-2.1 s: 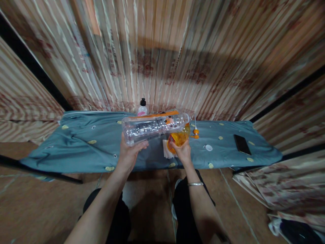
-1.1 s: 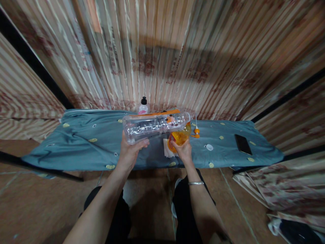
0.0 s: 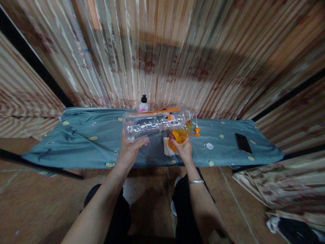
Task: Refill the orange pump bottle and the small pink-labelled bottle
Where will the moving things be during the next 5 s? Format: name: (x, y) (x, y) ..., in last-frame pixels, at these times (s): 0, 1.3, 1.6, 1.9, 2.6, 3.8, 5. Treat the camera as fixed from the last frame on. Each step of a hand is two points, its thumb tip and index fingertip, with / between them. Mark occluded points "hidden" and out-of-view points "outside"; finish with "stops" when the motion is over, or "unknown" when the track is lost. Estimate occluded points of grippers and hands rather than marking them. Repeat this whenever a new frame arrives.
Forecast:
left hand: (150, 138)/(136, 122) (149, 139)/(136, 124) (149, 139)/(135, 125) (149, 139)/(135, 125) (149, 139)/(135, 122) (150, 140)/(139, 128) (149, 139)/(137, 124)

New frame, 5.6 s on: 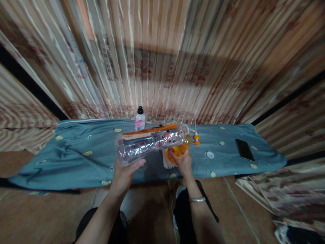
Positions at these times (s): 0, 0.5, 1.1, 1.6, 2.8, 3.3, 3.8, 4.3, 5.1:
left hand: (146, 160)/(137, 145) (146, 159)/(136, 144) (146, 159)/(131, 138) stops

